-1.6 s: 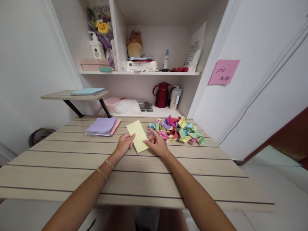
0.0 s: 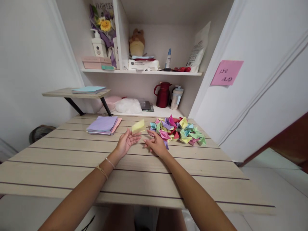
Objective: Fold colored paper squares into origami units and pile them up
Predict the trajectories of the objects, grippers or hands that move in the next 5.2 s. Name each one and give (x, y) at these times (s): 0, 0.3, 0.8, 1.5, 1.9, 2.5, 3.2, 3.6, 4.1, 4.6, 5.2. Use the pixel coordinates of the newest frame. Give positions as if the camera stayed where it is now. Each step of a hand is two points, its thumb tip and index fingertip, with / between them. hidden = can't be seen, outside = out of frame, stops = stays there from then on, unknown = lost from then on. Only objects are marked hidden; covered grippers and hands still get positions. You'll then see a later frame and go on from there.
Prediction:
yellow origami paper: (138, 126) (142, 135) (143, 135) (143, 137) (144, 139) (145, 143) (139, 142) (144, 138) (144, 139) (145, 135) (142, 143)
left hand: (132, 131)/(136, 133) (138, 137)/(138, 134) (143, 144)/(141, 140) (140, 139)/(137, 131) (140, 138)/(141, 137) (141, 138)/(141, 139) (137, 137)/(136, 135) (141, 143)/(141, 135) (139, 137)/(138, 137) (140, 139)/(139, 136) (141, 139)/(145, 140)
right hand: (144, 141)/(147, 132) (145, 146)/(145, 132) (149, 137)/(150, 136) (147, 138)/(145, 137) (147, 139)/(147, 139) (146, 144)/(143, 140) (143, 147)/(141, 140) (149, 138)/(147, 133) (146, 142)/(146, 137) (149, 137)/(150, 130) (143, 144)/(145, 143)

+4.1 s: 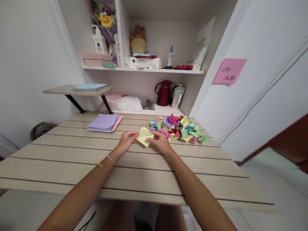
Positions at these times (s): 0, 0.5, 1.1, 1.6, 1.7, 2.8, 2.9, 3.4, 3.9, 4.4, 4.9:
left hand: (140, 135)/(139, 134) (141, 136)/(140, 134) (142, 136)/(146, 138) (144, 148)/(149, 142) (146, 147)/(148, 144) (138, 133)/(138, 133) (139, 134)/(137, 132) (140, 135)/(137, 131) (141, 136)/(140, 135) (142, 138)/(141, 136) (143, 139)/(142, 137)
right hand: (147, 140)/(147, 135) (150, 135)/(151, 128) (144, 142)/(146, 141) (145, 139)/(150, 140) (146, 138)/(150, 141) (149, 137)/(149, 126) (149, 137)/(149, 126) (149, 138)/(147, 128) (146, 142)/(144, 132) (148, 137)/(146, 132) (148, 139)/(147, 139)

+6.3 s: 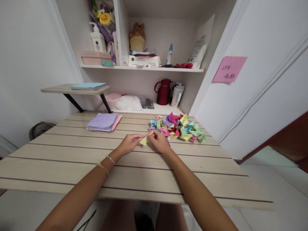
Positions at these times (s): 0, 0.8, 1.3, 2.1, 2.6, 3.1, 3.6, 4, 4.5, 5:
yellow origami paper: (144, 141) (142, 141) (142, 142) (141, 140) (140, 139) (143, 136) (144, 137) (144, 141) (143, 134) (145, 134)
left hand: (143, 140)/(146, 139) (141, 138)/(144, 136) (142, 141)/(145, 137) (141, 140)/(141, 144) (141, 140)/(144, 137) (141, 136)/(141, 133) (142, 140)/(141, 137) (143, 140)/(143, 134) (140, 134)/(137, 133) (143, 137)/(142, 138)
right hand: (149, 136)/(149, 137) (148, 137)/(147, 137) (147, 138)/(146, 138) (141, 146)/(142, 135) (142, 140)/(145, 138) (147, 137)/(146, 134) (147, 138)/(147, 137) (146, 138)/(147, 135) (146, 137)/(146, 138) (148, 134)/(147, 137)

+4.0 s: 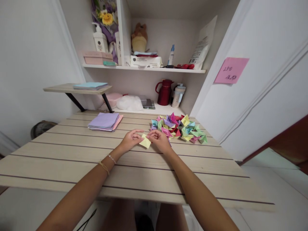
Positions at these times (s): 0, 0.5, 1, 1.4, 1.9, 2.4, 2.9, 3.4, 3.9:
yellow origami paper: (145, 141) (145, 134) (146, 134) (145, 133) (145, 133) (144, 135) (144, 136) (144, 138) (144, 139)
left hand: (144, 140)/(144, 134) (141, 134)/(139, 133) (144, 137)/(143, 138) (143, 136)/(144, 138) (143, 135)/(144, 135) (144, 137)/(143, 132) (143, 135)/(142, 135) (143, 136)/(145, 133) (145, 141)/(147, 135)
right hand: (148, 138)/(149, 135) (147, 137)/(147, 138) (150, 134)/(148, 137) (148, 135)/(145, 136) (147, 136)/(146, 135) (149, 135)/(149, 132) (147, 138)/(146, 130) (148, 139)/(143, 135) (146, 140)/(144, 138)

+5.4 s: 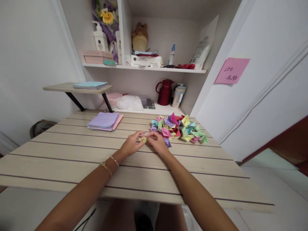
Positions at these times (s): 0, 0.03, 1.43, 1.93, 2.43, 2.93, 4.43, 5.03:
yellow origami paper: (143, 139) (143, 139) (143, 141) (145, 138) (141, 134) (141, 132) (166, 118) (166, 118)
purple origami paper: (103, 119) (103, 119) (103, 119) (103, 119) (103, 119) (103, 119) (104, 121) (137, 123)
left hand: (145, 142)/(146, 134) (145, 142)/(146, 134) (144, 138)/(141, 128) (145, 140)/(144, 134) (143, 136)/(142, 136) (139, 131)/(138, 133) (113, 126)/(112, 128) (138, 135)/(136, 134)
right hand: (147, 139)/(148, 138) (147, 138)/(148, 138) (147, 141)/(146, 142) (147, 139)/(146, 139) (143, 140)/(144, 138) (147, 137)/(146, 134) (177, 124)/(175, 121) (153, 138)/(153, 124)

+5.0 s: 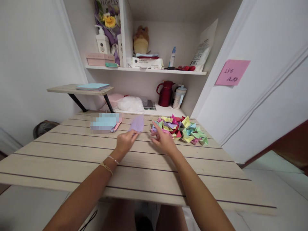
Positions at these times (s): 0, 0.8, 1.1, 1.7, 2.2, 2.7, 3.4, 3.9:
purple origami paper: (137, 124) (148, 125) (146, 125) (142, 131) (140, 130) (143, 128) (142, 133) (143, 134)
left hand: (138, 136)/(137, 134) (141, 137)/(134, 124) (139, 132)/(138, 130) (137, 132)/(137, 132) (144, 139)/(143, 134) (139, 132)/(139, 134) (140, 134)/(142, 134) (142, 136)/(138, 128)
right hand: (154, 139)/(154, 125) (157, 132)/(157, 129) (155, 132)/(154, 132) (147, 145)/(151, 124) (149, 137)/(149, 131) (146, 138)/(146, 138) (146, 140)/(146, 140) (148, 136)/(146, 137)

